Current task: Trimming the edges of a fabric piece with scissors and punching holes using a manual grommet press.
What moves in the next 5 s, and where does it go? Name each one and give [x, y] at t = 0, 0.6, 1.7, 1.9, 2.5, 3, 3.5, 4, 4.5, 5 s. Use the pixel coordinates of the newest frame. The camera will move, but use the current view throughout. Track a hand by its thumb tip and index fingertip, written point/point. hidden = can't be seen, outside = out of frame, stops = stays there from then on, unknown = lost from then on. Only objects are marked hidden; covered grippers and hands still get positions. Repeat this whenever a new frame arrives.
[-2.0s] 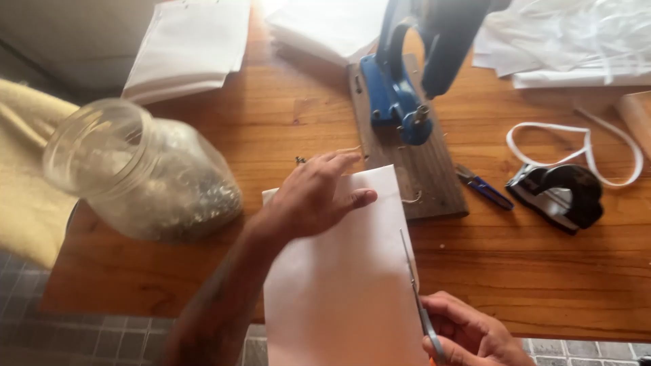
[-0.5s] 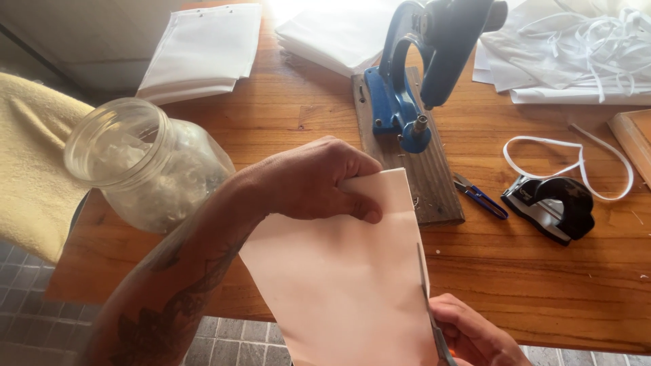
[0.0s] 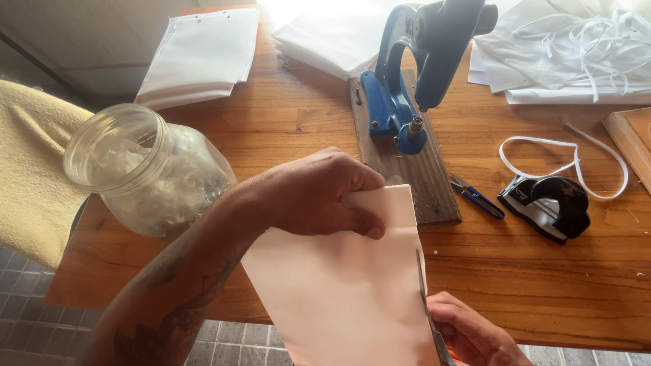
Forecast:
white fabric piece with grommets: [346, 285] [345, 287] [349, 290] [347, 290] [350, 294] [354, 298] [360, 298] [360, 298] [358, 301] [360, 304]
grey-handled scissors: [430, 317] [429, 315] [432, 302] [429, 302] [432, 296] [435, 296] [439, 293] [439, 293] [434, 293] [438, 288]
left hand: [377, 234]/[365, 227] [377, 234]/[348, 220] [385, 251]/[358, 234] [386, 251]/[372, 235] [400, 242]/[354, 232] [409, 250]/[360, 242] [418, 247]/[362, 235] [418, 247]/[361, 234] [417, 252]/[361, 239] [427, 264]/[370, 254]
right hand: outside/[420, 316] outside/[418, 312] [443, 347]/[419, 293] [442, 347]/[418, 298] [446, 340]/[419, 291] [450, 342]/[420, 288] [452, 335]/[419, 285] [451, 333]/[420, 284] [441, 331]/[422, 277] [443, 327]/[414, 273]

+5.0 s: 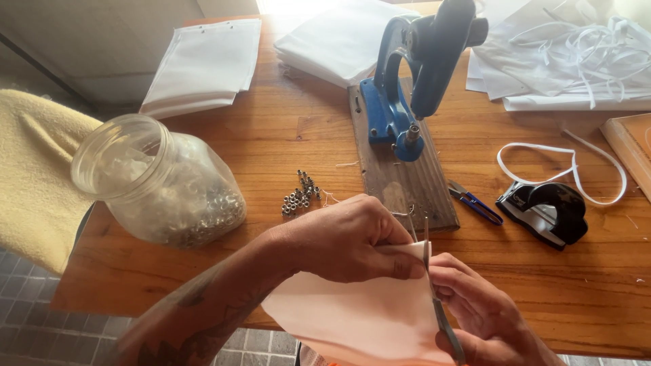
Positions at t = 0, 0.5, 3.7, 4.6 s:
white fabric piece with grommets: [358, 311] [365, 304] hidden [311, 259]
grey-handled scissors: [434, 295] [440, 287] [476, 279] [440, 310]
left hand: [424, 271]/[367, 262] [422, 247]/[410, 261] unknown
right hand: [440, 334]/[411, 280] [453, 327]/[420, 274] [477, 322]/[466, 279] [439, 365]/[425, 311]

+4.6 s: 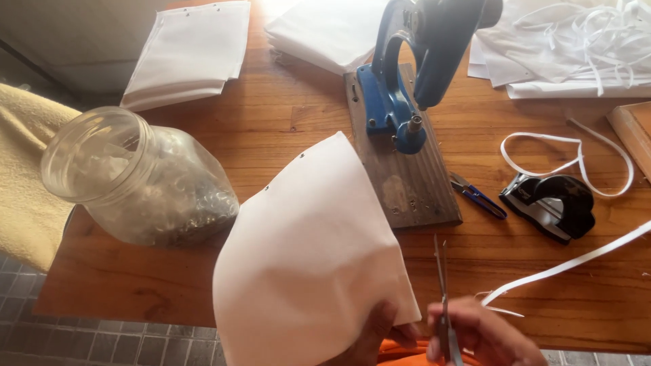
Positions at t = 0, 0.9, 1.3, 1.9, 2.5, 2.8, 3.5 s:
grey-handled scissors: [445, 310] [418, 327] [416, 324] [417, 323] [419, 328] [418, 322] [416, 320]
left hand: [398, 305]/[406, 325] [390, 292]/[377, 278] [390, 291]/[363, 267] [395, 298]/[394, 304] [398, 302]/[396, 313] [401, 306]/[407, 321] [411, 316]/[440, 336]
right hand: outside/[430, 311] outside/[400, 338] outside/[403, 341] outside/[405, 337] outside/[408, 340] outside/[400, 328] outside/[403, 330]

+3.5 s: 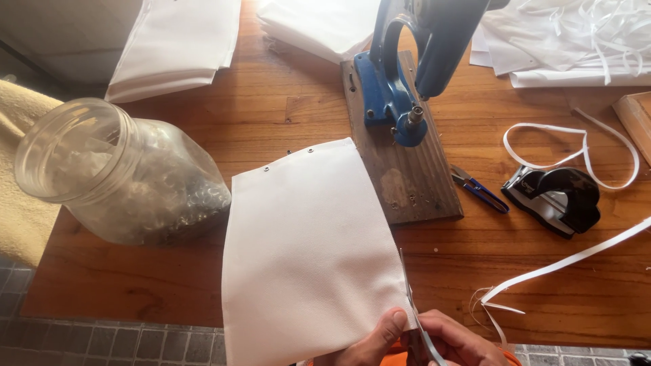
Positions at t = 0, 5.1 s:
grey-handled scissors: [415, 317] [396, 309]
right hand: outside/[402, 327] [404, 347]/[389, 309]

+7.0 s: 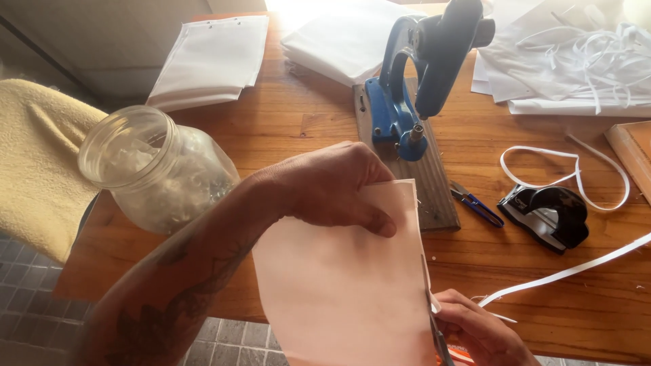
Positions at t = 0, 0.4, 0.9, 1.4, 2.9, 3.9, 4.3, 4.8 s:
white fabric piece with grommets: [346, 280] [349, 282] [349, 287] [350, 286] [353, 293] [355, 297] stops
grey-handled scissors: [433, 320] [435, 318] [438, 319] [437, 315] [434, 306] [437, 296] [435, 290] [434, 287]
left hand: [386, 232]/[386, 229] [386, 232]/[372, 229] [388, 246]/[375, 243] [388, 244]/[375, 241] [405, 250]/[373, 245] [411, 260]/[377, 255] [413, 242]/[360, 227] [416, 242]/[360, 229]
right hand: [446, 361]/[423, 323] [455, 349]/[428, 313] [449, 358]/[429, 303] [445, 358]/[429, 299] [438, 343]/[415, 309] [439, 331]/[413, 276] [438, 328]/[414, 290] [435, 325]/[412, 283]

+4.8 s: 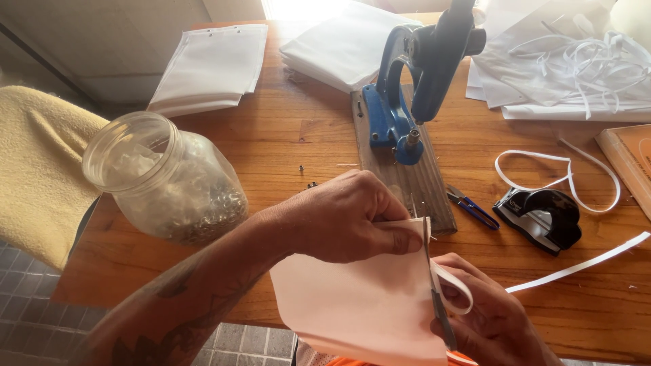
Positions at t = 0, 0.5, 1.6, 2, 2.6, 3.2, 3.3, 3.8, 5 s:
white fabric piece with grommets: [356, 298] [361, 300] [363, 304] [358, 307] [369, 310] [372, 312] [373, 312] [369, 314] [365, 309]
grey-handled scissors: [433, 287] [435, 287] [436, 288] [434, 288] [444, 296] [442, 295] [444, 295] [437, 292] [431, 280]
left hand: [415, 242]/[360, 230] [420, 248]/[365, 239] [422, 260]/[366, 254] [422, 260]/[367, 252] [424, 255]/[387, 270] [428, 259]/[374, 264] [425, 258]/[373, 263] [422, 261]/[373, 267] [416, 256]/[399, 265]
right hand: [434, 323]/[412, 283] [441, 324]/[410, 276] [441, 328]/[407, 276] [438, 324]/[413, 291] [460, 335]/[411, 282] [463, 343]/[449, 264] [458, 339]/[430, 267] [449, 332]/[422, 266] [436, 314]/[405, 275]

